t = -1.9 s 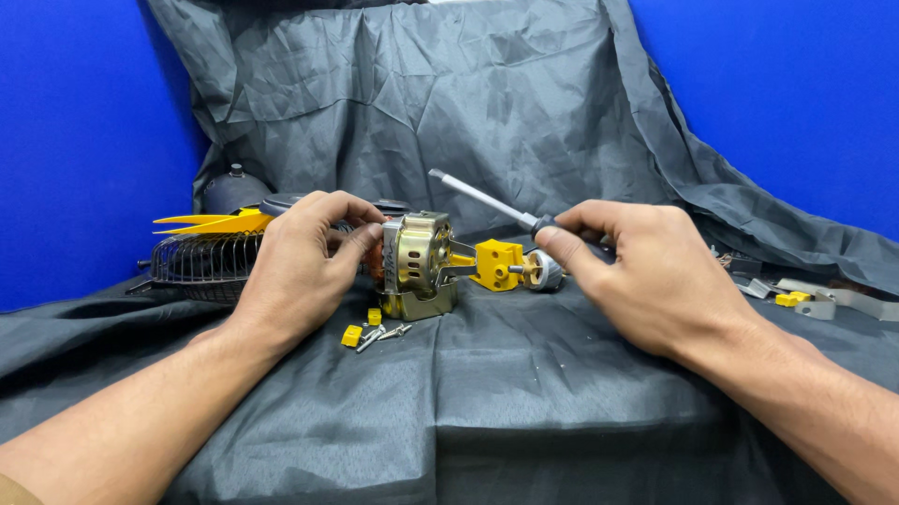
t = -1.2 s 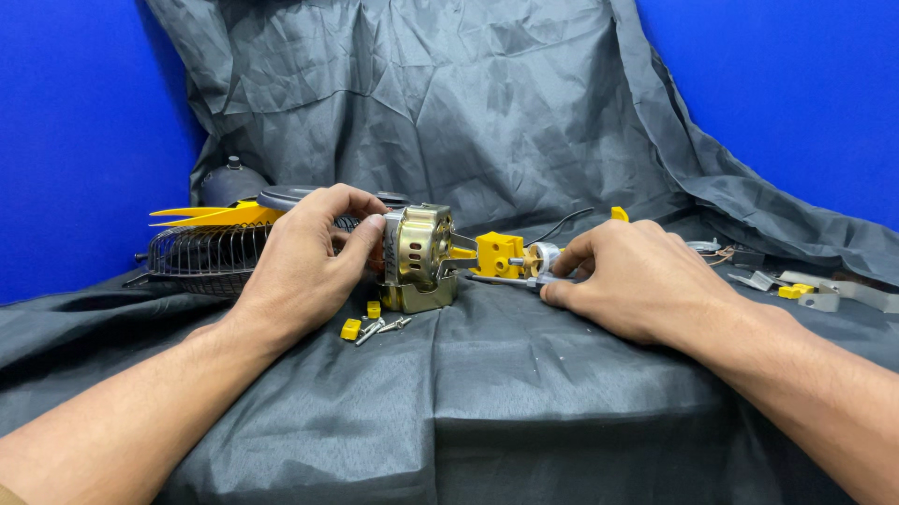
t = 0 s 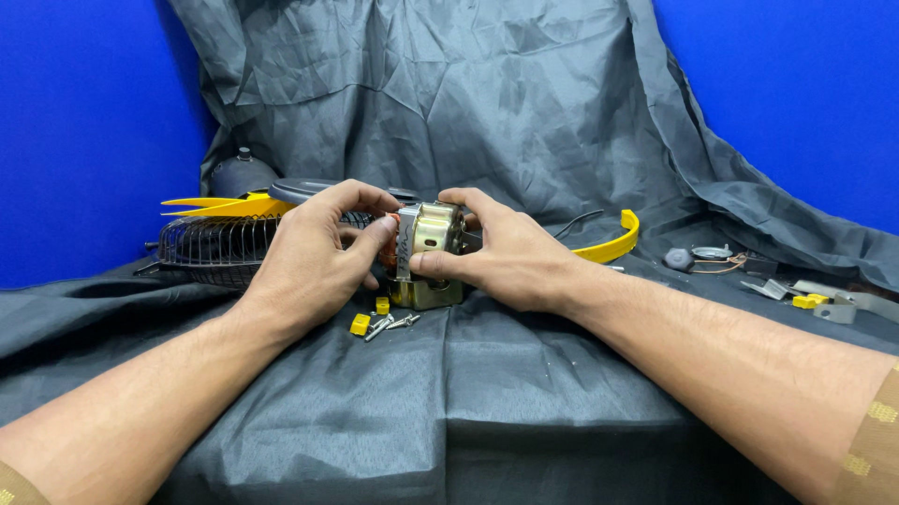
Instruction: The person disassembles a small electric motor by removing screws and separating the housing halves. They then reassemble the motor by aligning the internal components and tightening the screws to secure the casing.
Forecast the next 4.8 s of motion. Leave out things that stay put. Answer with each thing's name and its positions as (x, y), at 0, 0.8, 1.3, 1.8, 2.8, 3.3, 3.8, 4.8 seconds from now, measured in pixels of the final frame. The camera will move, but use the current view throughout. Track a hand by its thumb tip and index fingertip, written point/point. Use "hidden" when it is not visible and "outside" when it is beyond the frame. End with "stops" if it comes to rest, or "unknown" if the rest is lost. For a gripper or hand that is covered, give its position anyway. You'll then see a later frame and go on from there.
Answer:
brass motor with copper windings: (424, 241) (433, 217) (430, 224) (429, 232) (429, 242) stops
left hand: (393, 224)/(396, 210) (406, 235)/(397, 180) (394, 236)/(394, 188) (398, 240)/(400, 199) (403, 255)/(390, 213) (385, 251)/(382, 213) (396, 250)/(399, 205) (332, 302)/(353, 289)
right hand: (416, 268)/(440, 200) (455, 174)/(440, 230) (429, 222)/(442, 215) (445, 300)/(452, 213) (440, 291)/(441, 208) (431, 274)/(445, 216) (439, 281)/(457, 218) (439, 283)/(457, 203)

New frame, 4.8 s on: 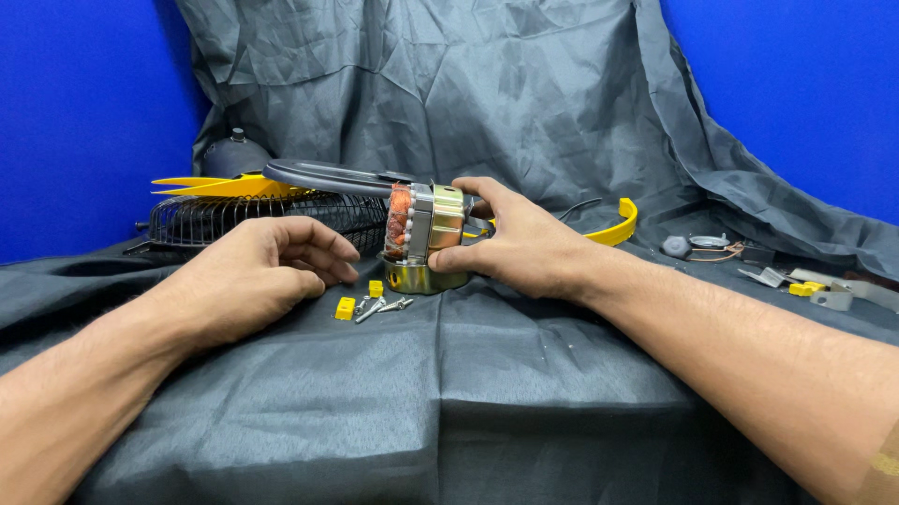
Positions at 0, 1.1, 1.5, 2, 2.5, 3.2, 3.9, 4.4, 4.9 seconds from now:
brass motor with copper windings: (426, 224) (428, 224) (430, 223) (429, 221) (428, 221) (423, 224) (421, 218) (415, 221) (403, 189)
small yellow plastic clip: (344, 309) (343, 292) (335, 293) (362, 289) (353, 291) stops
left hand: (330, 284)/(352, 271) (344, 278)/(352, 247) (319, 285)/(353, 255) (341, 280)/(350, 284) (322, 285)/(348, 288) (317, 261)/(335, 247) (450, 268)/(377, 174) (423, 256)/(406, 193) (439, 219)/(385, 167)
right hand: (439, 266)/(458, 185) (439, 266)/(456, 186) (442, 267)/(459, 187) (443, 262)/(456, 184) (446, 262)/(458, 188) (457, 252)/(456, 186) (485, 237)/(467, 192) (454, 229)/(453, 204) (486, 169)/(471, 175)

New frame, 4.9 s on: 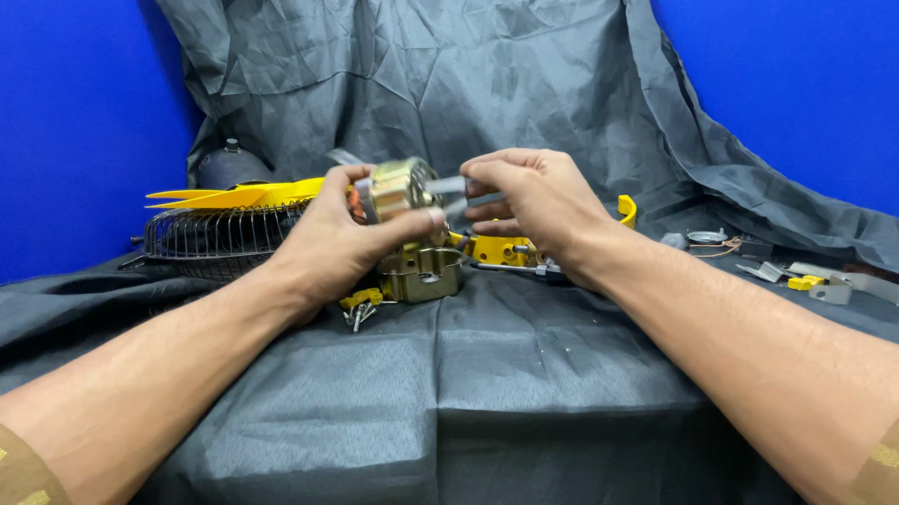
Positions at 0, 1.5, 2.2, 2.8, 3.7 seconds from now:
brass motor with copper windings: (396, 194) (331, 156) (368, 167) (315, 143) (332, 148)
brass motor housing cap: (421, 275) (465, 152) (413, 272) (443, 244) (410, 273)
left hand: (432, 222)/(378, 172) (348, 137)/(327, 144) (401, 180)/(341, 137) (343, 126)/(292, 130) (363, 136)/(304, 130)
right hand: (478, 171)/(463, 177) (494, 145)/(459, 168) (434, 245)/(434, 240) (442, 230)/(437, 219) (483, 221)/(500, 214)

